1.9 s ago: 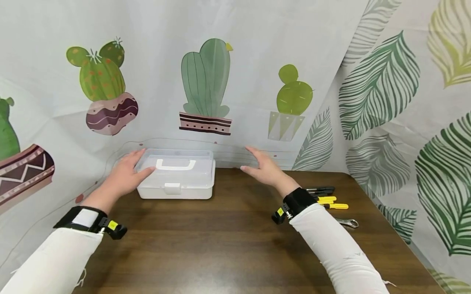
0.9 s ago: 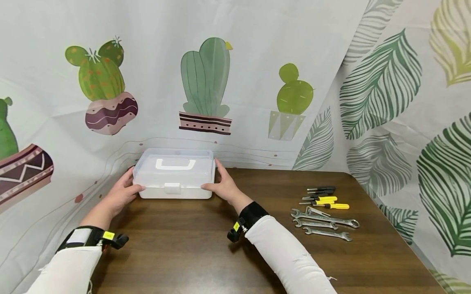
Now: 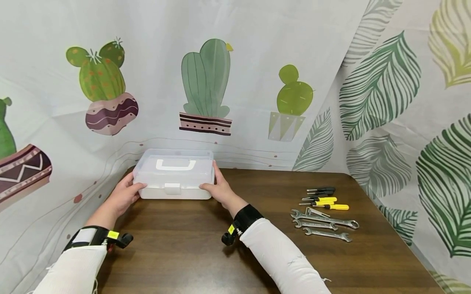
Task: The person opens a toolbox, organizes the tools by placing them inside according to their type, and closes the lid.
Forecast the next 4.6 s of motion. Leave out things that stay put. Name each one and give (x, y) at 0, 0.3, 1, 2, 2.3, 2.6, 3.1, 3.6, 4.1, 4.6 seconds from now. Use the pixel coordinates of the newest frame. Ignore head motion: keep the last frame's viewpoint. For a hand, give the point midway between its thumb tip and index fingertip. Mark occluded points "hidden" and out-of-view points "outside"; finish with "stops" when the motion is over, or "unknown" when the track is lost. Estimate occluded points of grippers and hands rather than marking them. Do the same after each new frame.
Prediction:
white plastic toolbox with clear lid: (175, 176) (176, 176) (187, 181) (217, 191) (222, 192) (225, 194) (226, 196) (228, 198) stops
left hand: (142, 175) (143, 176) (153, 183) (179, 192) (184, 195) (186, 197) (186, 199) (188, 200) stops
right hand: (204, 172) (205, 173) (218, 178) (248, 191) (253, 194) (255, 196) (255, 195) (257, 196) stops

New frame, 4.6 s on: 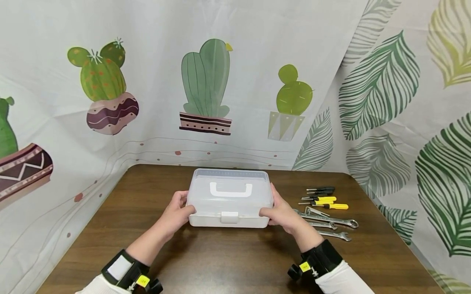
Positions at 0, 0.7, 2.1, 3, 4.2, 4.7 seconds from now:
left hand: (190, 201) (190, 189) stops
right hand: (259, 196) (260, 193) (229, 219) stops

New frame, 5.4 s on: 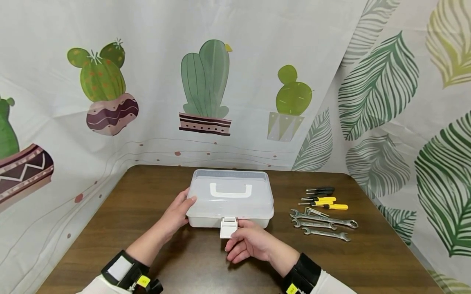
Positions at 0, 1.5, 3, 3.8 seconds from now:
left hand: (191, 191) (191, 192) (192, 202) (196, 208)
right hand: (225, 234) (231, 232) (261, 199) (258, 199)

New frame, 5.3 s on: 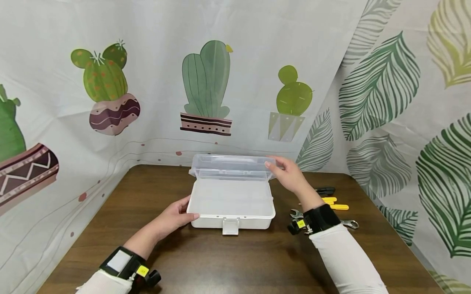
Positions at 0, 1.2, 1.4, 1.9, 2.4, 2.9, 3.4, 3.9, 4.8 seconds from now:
white plastic toolbox with clear lid: (232, 196) (232, 194) (233, 193) (233, 196) (235, 200) (235, 203) stops
left hand: (195, 203) (195, 203) (195, 204) (195, 210) (196, 217) (195, 222) stops
right hand: (263, 160) (263, 155) (263, 152) (263, 148) (263, 146) (264, 151) (262, 160) (261, 169) (260, 176)

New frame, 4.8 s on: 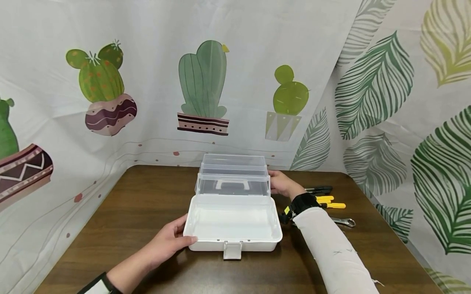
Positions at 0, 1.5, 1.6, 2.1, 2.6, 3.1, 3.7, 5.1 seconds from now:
left hand: (193, 224) (191, 192) (192, 188) (197, 180) stops
right hand: (257, 176) (265, 181) (269, 182) (290, 174) (309, 177) (313, 185) (313, 187) (319, 184)

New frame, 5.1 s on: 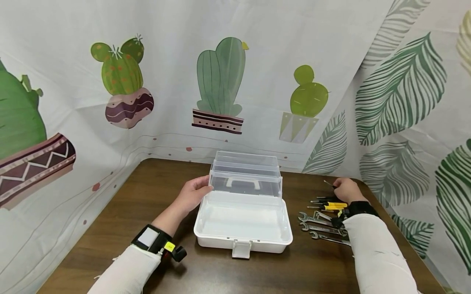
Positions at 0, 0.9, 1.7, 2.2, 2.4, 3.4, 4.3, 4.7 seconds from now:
small black-handled screwdriver: (336, 187) (343, 134) (289, 105) (257, 131) (254, 142) (249, 159) stops
right hand: (333, 189) (337, 134) (285, 107) (257, 135) (255, 144) (250, 159) stops

